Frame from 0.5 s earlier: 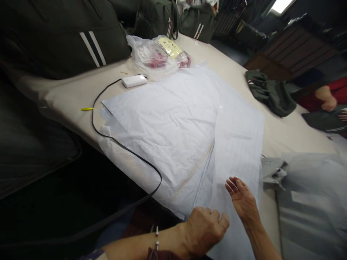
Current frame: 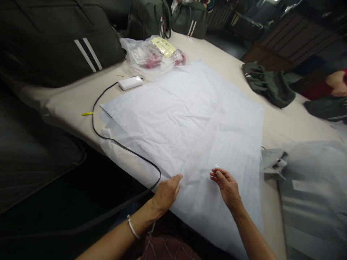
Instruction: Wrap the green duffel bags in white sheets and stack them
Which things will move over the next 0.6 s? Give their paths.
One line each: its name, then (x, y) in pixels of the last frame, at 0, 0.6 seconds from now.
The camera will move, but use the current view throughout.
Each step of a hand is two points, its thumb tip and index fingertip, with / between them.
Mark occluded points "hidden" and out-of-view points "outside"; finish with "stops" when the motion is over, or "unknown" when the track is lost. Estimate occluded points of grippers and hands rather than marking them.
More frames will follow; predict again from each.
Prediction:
right hand: (218, 171)/(216, 170) (195, 176)/(194, 175)

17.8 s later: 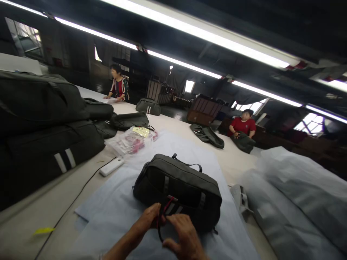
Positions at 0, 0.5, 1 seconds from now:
green duffel bag with white stripes: (178, 191) (171, 185) (172, 190)
left hand: (161, 203)/(164, 210) (178, 200)/(181, 189) (168, 175)/(169, 168)

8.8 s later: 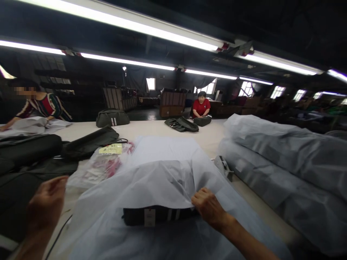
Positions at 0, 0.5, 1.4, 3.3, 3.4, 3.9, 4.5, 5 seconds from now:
white wrapping sheet: (155, 186) (163, 186) (165, 181) (172, 173) (172, 174) (161, 188) (160, 193) (158, 193)
right hand: (197, 199)/(196, 206) (195, 199)/(193, 207) (219, 164)/(215, 167) (209, 153)/(209, 153) (212, 155)/(212, 154) (188, 167)/(185, 158) (175, 190)/(171, 177) (174, 191)/(173, 177)

